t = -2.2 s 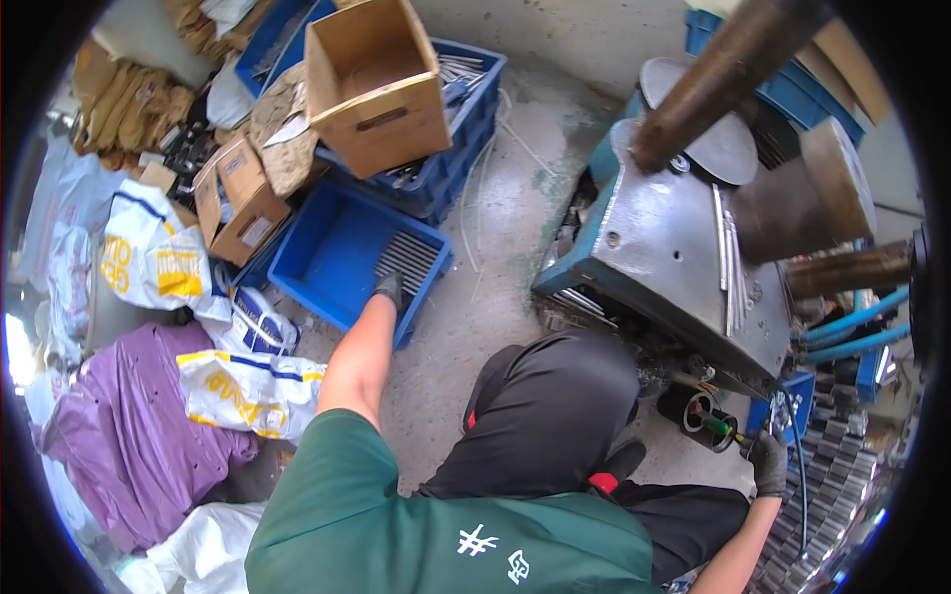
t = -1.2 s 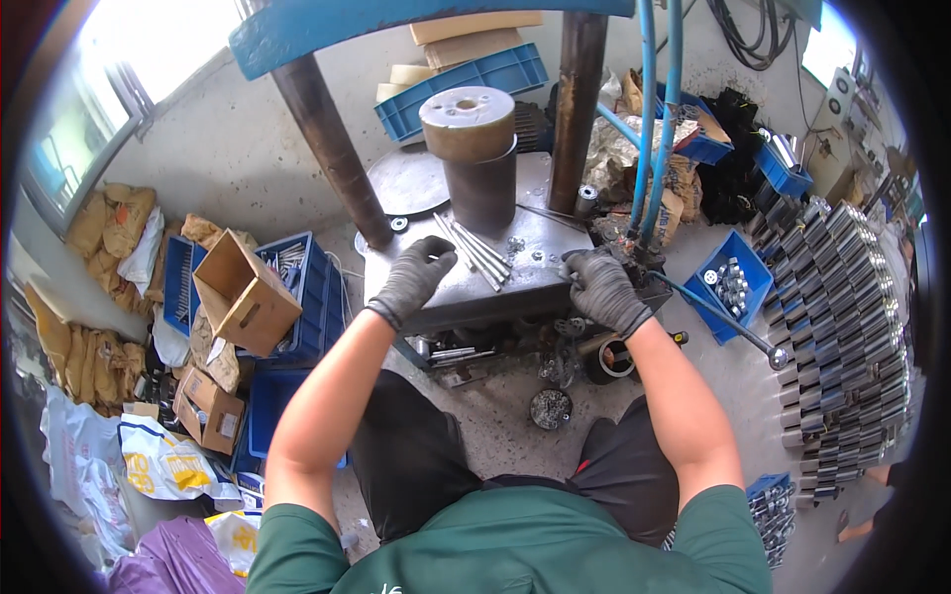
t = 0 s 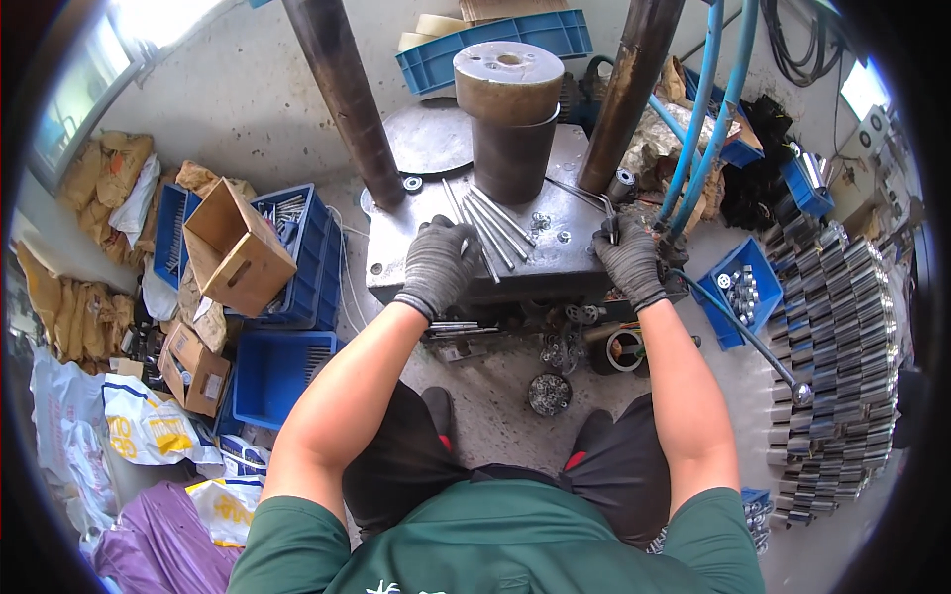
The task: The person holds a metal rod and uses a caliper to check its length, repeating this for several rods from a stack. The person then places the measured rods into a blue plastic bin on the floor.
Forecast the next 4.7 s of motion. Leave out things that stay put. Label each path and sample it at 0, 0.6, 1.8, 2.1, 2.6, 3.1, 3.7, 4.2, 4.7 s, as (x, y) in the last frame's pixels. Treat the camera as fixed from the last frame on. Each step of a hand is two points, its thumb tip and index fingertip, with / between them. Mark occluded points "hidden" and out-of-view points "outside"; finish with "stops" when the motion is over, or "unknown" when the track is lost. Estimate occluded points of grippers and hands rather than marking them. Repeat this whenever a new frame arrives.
small metal pliers: (612, 227) (630, 217) (587, 257) (576, 269) (562, 270) (608, 254) (618, 263) (587, 286) (570, 298)
steel rod: (458, 212) (432, 219) (526, 240) (491, 243) (495, 245) (523, 243) (537, 252) (543, 263) (547, 262)
left hand: (477, 247)/(468, 230) (437, 225)/(419, 195) (548, 254)/(548, 255) (515, 233)/(513, 235) (521, 241)/(518, 243) (520, 252)/(525, 246) (524, 265)/(529, 251) (521, 264)/(538, 256) (524, 271)/(549, 257)
right hand: (599, 237)/(607, 229) (605, 237)/(613, 208) (573, 279)/(570, 255) (585, 300)/(577, 243) (590, 293)/(568, 249) (604, 273)/(601, 237) (620, 280)/(612, 248) (594, 311)/(581, 275) (579, 323)/(560, 286)

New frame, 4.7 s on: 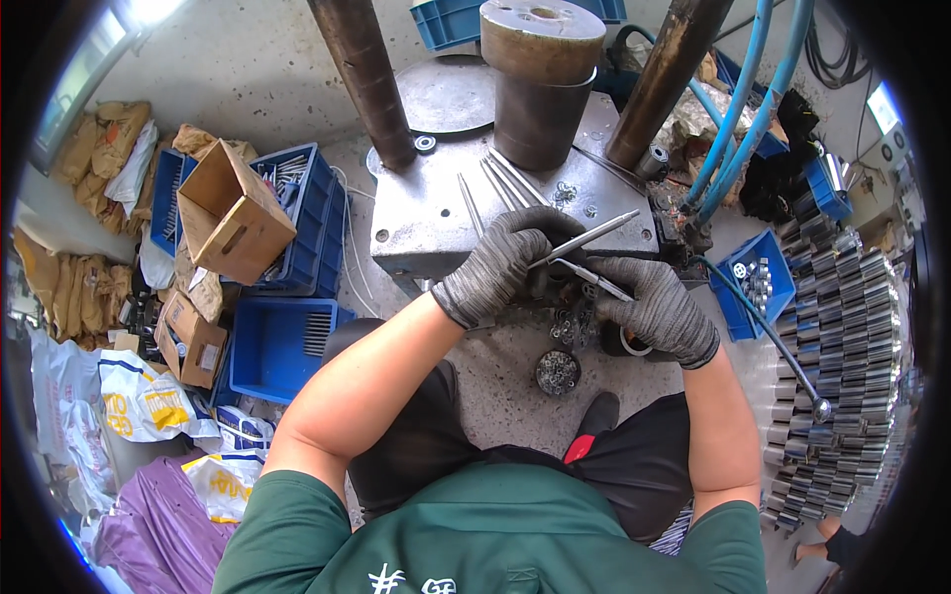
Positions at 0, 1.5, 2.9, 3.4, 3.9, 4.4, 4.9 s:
small metal pliers: (597, 281) (643, 236) (608, 256) (650, 248) (648, 265) (617, 277) (611, 280)
steel rod: (580, 241) (542, 201) (543, 206) (569, 228) (570, 244) (572, 252) (568, 255)
left hand: (552, 249)/(577, 234) (559, 230)/(560, 215) (565, 223)/(560, 226) (560, 238)/(570, 218) (555, 247)/(573, 229) (564, 248)/(571, 242) (564, 250)/(568, 255)
right hand: (607, 309)/(587, 267) (611, 247)/(620, 236) (628, 274)/(615, 234) (648, 269)/(646, 230) (647, 287)/(638, 254) (621, 299)/(613, 259) (616, 306)/(605, 267)

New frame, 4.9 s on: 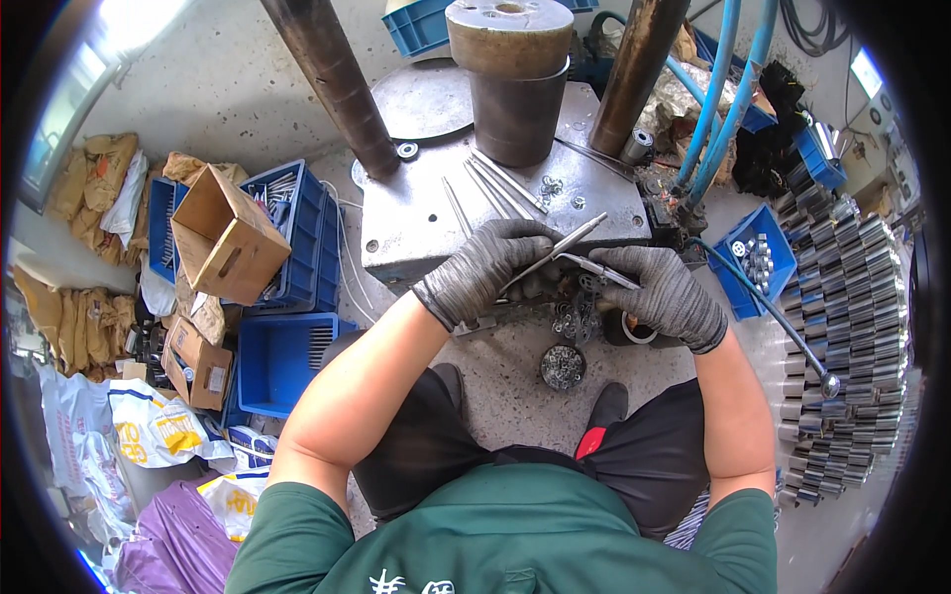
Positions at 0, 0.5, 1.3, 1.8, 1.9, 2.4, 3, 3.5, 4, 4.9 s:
small metal pliers: (603, 270) (597, 270) (626, 234) (582, 223) (593, 216) (594, 191) (633, 172) (636, 168) (623, 171) (637, 196)
steel rod: (556, 249) (547, 251) (386, 201) stops
steel rod: (461, 214) (461, 214) (461, 214) (461, 214) (461, 224) (439, 227) (449, 195) (499, 197) (571, 178) (562, 172)
left hand: (551, 245)/(558, 250) (543, 242)/(559, 247) (391, 210)/(399, 194) (461, 234)/(465, 212) (472, 241)/(467, 222) (443, 238)/(427, 213) (462, 207)/(469, 179) (526, 197)/(527, 186) (583, 188)/(575, 181) (574, 180)/(570, 183)
right hand: (611, 297)/(596, 258) (600, 300)/(585, 257) (625, 248)/(619, 226) (602, 237)/(593, 216) (601, 230)/(598, 211) (592, 205)/(602, 190) (610, 186)/(615, 180) (606, 188)/(613, 175) (592, 190)/(604, 158) (629, 221)/(625, 195)

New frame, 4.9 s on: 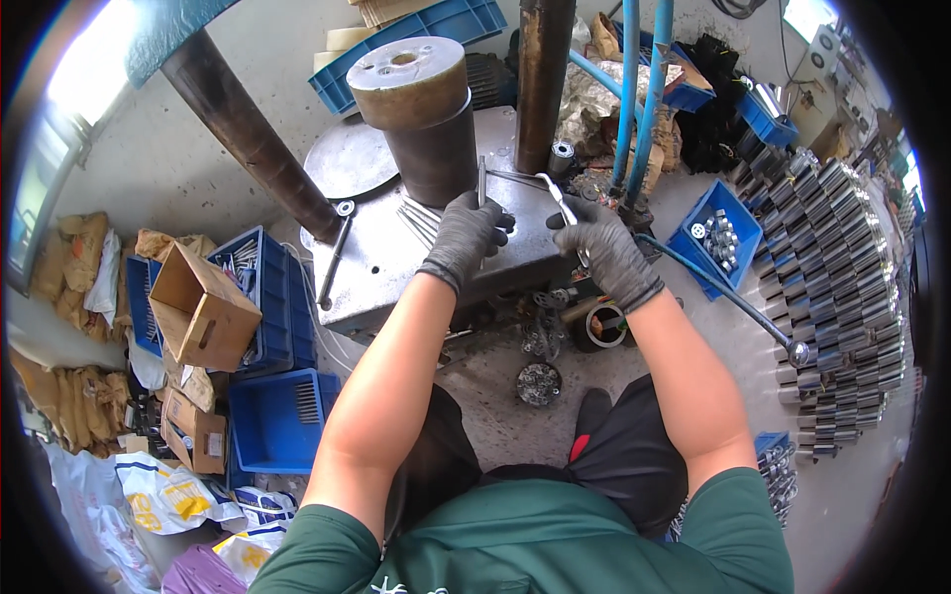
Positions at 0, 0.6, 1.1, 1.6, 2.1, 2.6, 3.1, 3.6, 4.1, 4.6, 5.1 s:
small metal pliers: (563, 209) (536, 257) (540, 253) (561, 239) (560, 265) (551, 273) (530, 288) (516, 289) (530, 248) (524, 225) (545, 200)
steel rod: (481, 205) (463, 234) (465, 235) (475, 244) (492, 263) (501, 259) (505, 261) (489, 253) (429, 223) (380, 226) (375, 225)
left hand: (501, 208)/(499, 211) (484, 225)/(478, 228) (486, 230)/(486, 231) (474, 253)/(477, 230) (485, 270)/(490, 246) (486, 271)/(501, 252) (483, 275)/(499, 257) (459, 274)/(490, 246) (426, 252)/(434, 206) (385, 234)/(396, 212) (385, 229)/(392, 210)
right hand: (558, 237)/(553, 211) (562, 274)/(534, 233) (562, 263)/(537, 230) (562, 261)/(554, 224) (568, 287)/(546, 254) (559, 298)/(536, 263) (546, 311)/(514, 281) (521, 312)/(499, 276) (543, 258)/(530, 236) (529, 235)/(530, 217) (540, 215)/(545, 197)

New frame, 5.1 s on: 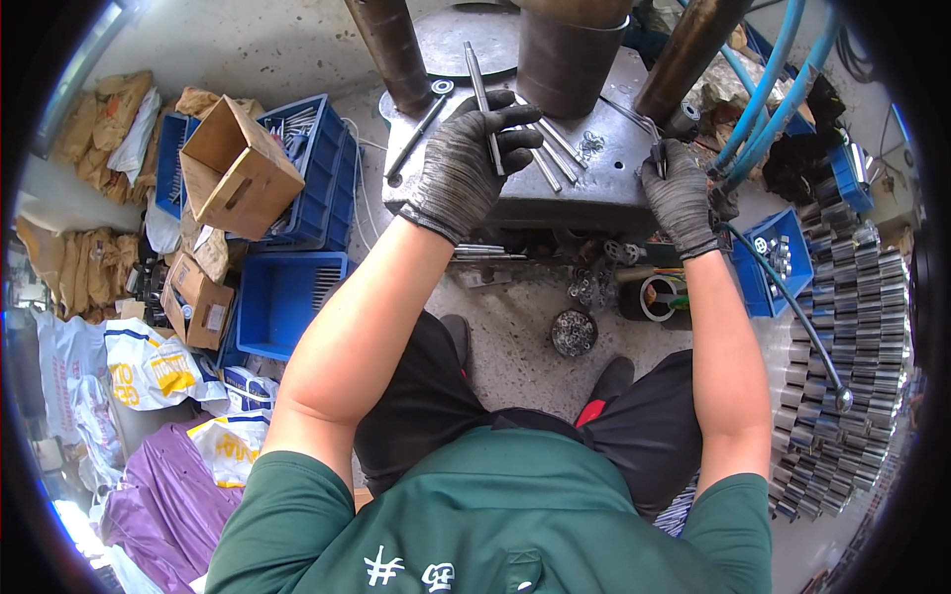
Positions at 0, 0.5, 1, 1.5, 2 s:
steel rod: (484, 108) (491, 112) (508, 120) (542, 129) (536, 123)
left hand: (502, 114)/(510, 98) (511, 126)/(515, 106) (528, 143)/(531, 121) (553, 164)/(564, 138) (549, 153)/(557, 135)

